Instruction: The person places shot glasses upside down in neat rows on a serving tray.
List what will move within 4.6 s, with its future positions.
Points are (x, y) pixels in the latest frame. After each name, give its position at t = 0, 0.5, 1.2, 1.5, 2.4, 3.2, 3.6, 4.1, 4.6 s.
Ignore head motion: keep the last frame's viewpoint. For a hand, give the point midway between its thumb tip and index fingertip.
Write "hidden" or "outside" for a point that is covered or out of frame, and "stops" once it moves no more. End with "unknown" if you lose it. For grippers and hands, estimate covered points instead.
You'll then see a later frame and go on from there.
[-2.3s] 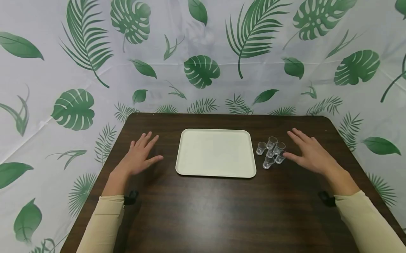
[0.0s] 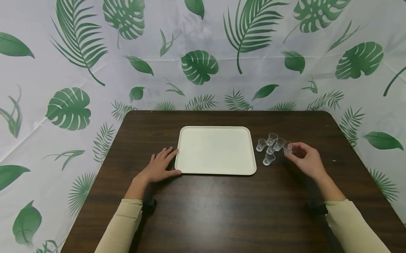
clear shot glass: (288, 149) (269, 141) (226, 148) (213, 147) (188, 144) (184, 145) stops
right hand: (289, 150) (273, 142) (226, 147) (214, 145) (190, 141) (187, 142) (195, 141) (224, 132) (290, 130)

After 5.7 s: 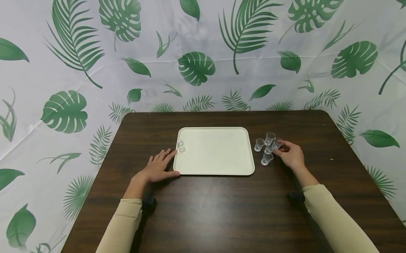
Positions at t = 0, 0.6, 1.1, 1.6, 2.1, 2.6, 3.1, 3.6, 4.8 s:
clear shot glass: (277, 144) (282, 143) (289, 135) (270, 129) (242, 138) (215, 145) (200, 147) (191, 146) (190, 147)
right hand: (277, 145) (280, 145) (288, 137) (274, 130) (241, 137) (215, 143) (200, 145) (192, 144) (199, 143)

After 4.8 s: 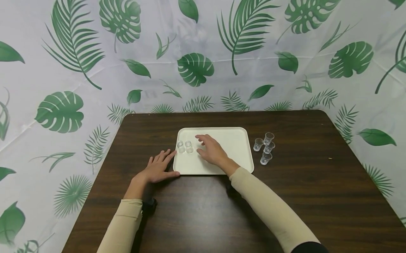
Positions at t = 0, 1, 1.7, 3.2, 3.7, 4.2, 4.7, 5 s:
clear shot glass: (270, 148) hidden (269, 148) (275, 146) (279, 141) (266, 136) (243, 137) (231, 146)
right hand: (198, 143) (264, 135) (274, 149) (276, 149) (281, 145) (270, 135) (245, 136) (232, 143)

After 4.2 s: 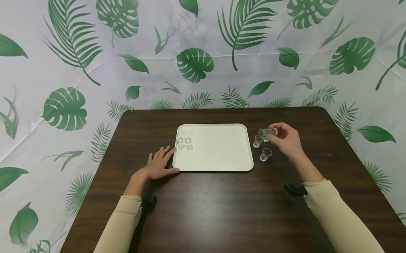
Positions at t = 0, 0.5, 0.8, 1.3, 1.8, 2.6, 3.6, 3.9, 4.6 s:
clear shot glass: (266, 133) (244, 134) (231, 143) (216, 145) (204, 144) (197, 143) stops
right hand: (270, 132) (245, 133) (232, 140) (216, 142) (206, 142) (200, 142) (207, 142) (216, 138) (278, 119)

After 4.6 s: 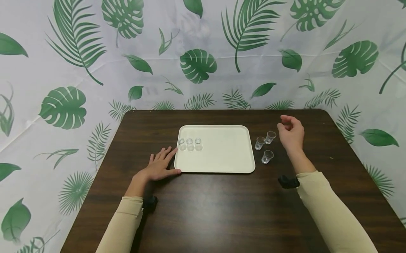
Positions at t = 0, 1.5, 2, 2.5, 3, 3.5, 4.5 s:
clear shot glass: (270, 137) (269, 138) (270, 137) (276, 135) (278, 125) (259, 127) (223, 144)
right hand: (280, 121) (270, 140) (271, 140) (276, 138) (279, 128) (263, 123) (222, 142)

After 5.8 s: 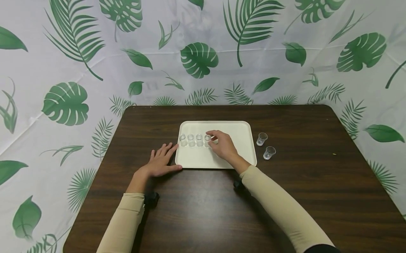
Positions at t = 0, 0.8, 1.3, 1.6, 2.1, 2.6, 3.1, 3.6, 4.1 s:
clear shot glass: (269, 153) (269, 153) (269, 153) (269, 153) (269, 153) (268, 152) (270, 153) (277, 155) (264, 151)
right hand: (210, 137) (219, 140) (238, 138) (262, 139) (270, 152) (268, 155) (270, 156) (277, 157) (269, 151)

